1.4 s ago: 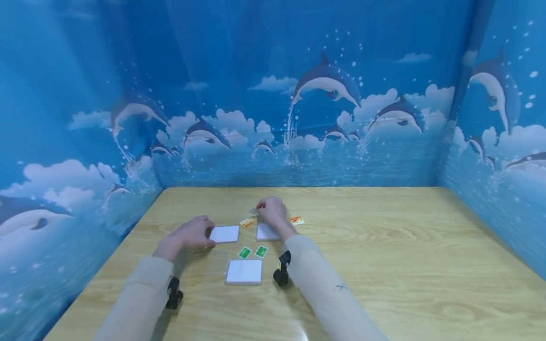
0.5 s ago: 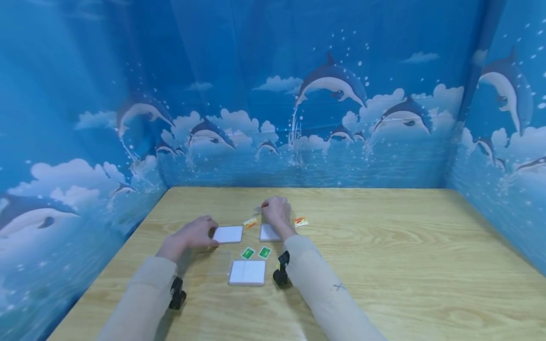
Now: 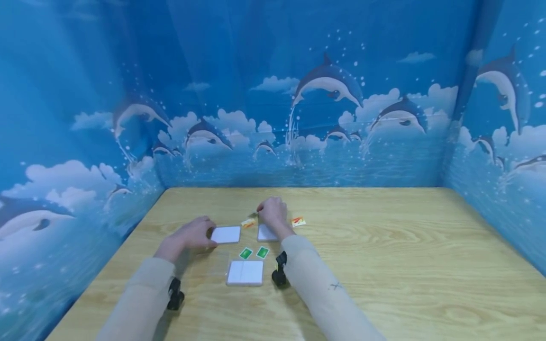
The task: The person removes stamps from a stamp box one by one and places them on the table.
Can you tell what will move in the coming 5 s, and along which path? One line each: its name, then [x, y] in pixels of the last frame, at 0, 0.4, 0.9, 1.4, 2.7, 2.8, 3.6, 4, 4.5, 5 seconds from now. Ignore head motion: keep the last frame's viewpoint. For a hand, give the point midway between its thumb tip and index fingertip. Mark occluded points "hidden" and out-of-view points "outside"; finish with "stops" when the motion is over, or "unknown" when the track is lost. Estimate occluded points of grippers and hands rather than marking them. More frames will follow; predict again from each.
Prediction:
clear plastic stamp box lid: [218, 265] [218, 265] [218, 265] [218, 265] [218, 265] [218, 265] [218, 265] [213, 264] [212, 259] [216, 252]
left hand: [215, 236] [215, 237] [215, 236] [216, 236] [204, 243] [204, 246] [210, 268] [208, 270] [209, 260] [211, 252]
right hand: [258, 212] [257, 211] [256, 207] [256, 209] [235, 228] [232, 232] [209, 267] [211, 274] [214, 262] [220, 252]

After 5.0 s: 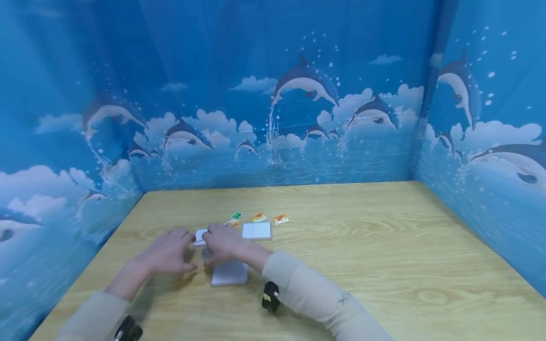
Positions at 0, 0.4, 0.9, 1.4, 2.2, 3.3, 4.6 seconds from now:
clear plastic stamp box lid: [200, 254] [203, 246] [206, 237] [209, 234] stops
left hand: [194, 254] [193, 249] [197, 239] [202, 235] stops
right hand: [203, 254] [206, 247] [211, 237] [215, 233] stops

